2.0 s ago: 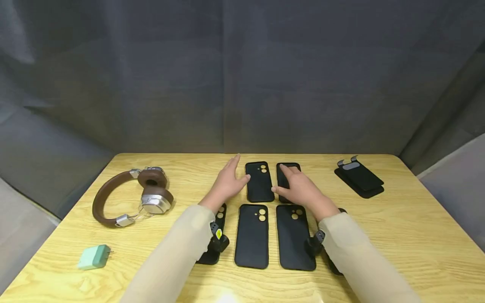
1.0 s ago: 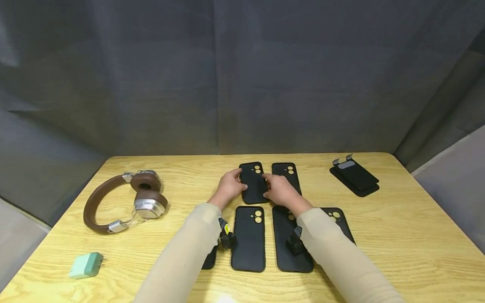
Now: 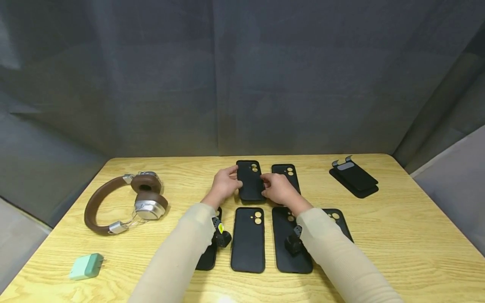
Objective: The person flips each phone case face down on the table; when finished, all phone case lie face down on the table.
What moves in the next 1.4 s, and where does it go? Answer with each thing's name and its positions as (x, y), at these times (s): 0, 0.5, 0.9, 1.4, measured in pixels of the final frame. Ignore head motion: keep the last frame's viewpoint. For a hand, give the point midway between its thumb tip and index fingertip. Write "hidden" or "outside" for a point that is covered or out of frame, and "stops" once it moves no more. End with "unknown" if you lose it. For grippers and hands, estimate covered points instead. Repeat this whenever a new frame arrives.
right hand: (268, 183) (263, 183) (261, 186) (259, 187)

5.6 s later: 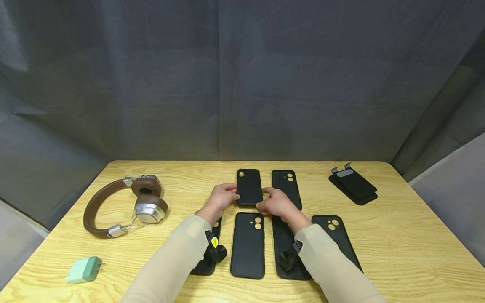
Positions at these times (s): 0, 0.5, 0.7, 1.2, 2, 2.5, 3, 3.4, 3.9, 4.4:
left hand: (245, 189) (246, 190) (245, 190) (261, 183) (281, 188) (283, 188) (282, 185) (279, 182) (280, 177) (286, 175)
right hand: (267, 196) (267, 196) (266, 197) (279, 185) (304, 191) (304, 195) (305, 196) (301, 195) (296, 197) (295, 198)

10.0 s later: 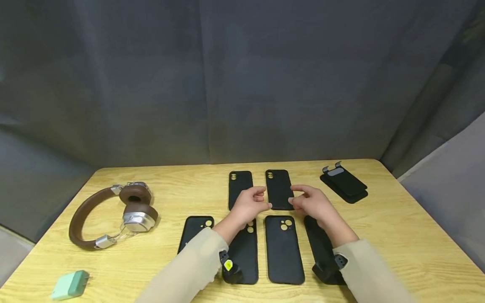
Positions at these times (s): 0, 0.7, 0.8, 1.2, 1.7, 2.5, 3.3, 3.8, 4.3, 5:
black phone case: (194, 244) (194, 244) (194, 244) (194, 244) (194, 248) (196, 245) (189, 234) (191, 234) (195, 237) (198, 237)
left hand: (275, 195) (216, 212) (207, 216) (193, 229) (194, 233) (192, 230) (193, 215) (201, 214) (209, 215) (210, 214)
right hand: (296, 192) (241, 227) (236, 232) (220, 244) (218, 243) (220, 239) (208, 237) (208, 236) (209, 235) (201, 247)

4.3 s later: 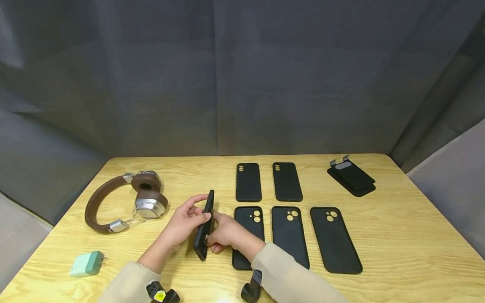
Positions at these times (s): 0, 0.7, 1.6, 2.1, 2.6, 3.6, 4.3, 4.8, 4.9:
black phone case: (204, 225) (207, 225) (210, 217) (211, 216) (208, 215) (201, 226) stops
left hand: (218, 204) (218, 203) (211, 208) (215, 211) (208, 213) (198, 222) stops
right hand: (217, 224) (210, 234) (213, 225) (218, 224) (223, 229) (220, 236) (219, 240) (219, 239) (223, 235)

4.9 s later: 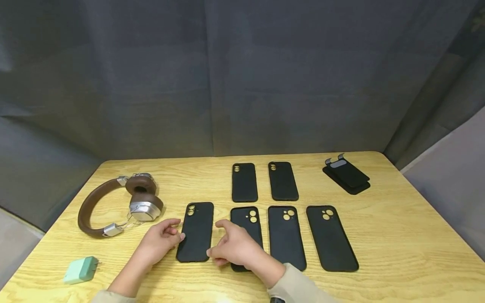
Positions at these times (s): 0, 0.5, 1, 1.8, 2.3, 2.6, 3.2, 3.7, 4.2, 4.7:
black phone case: (246, 238) (246, 238) (246, 238) (246, 238) (245, 235) (239, 228) (231, 219) (226, 224) (225, 228) (227, 229)
left hand: (191, 225) (215, 219) (236, 219) (239, 220) (236, 217) (231, 209) (229, 198) (230, 200) (232, 201) (235, 202)
right hand: (219, 236) (247, 235) (264, 242) (268, 244) (267, 242) (261, 234) (251, 229) (241, 237) stops

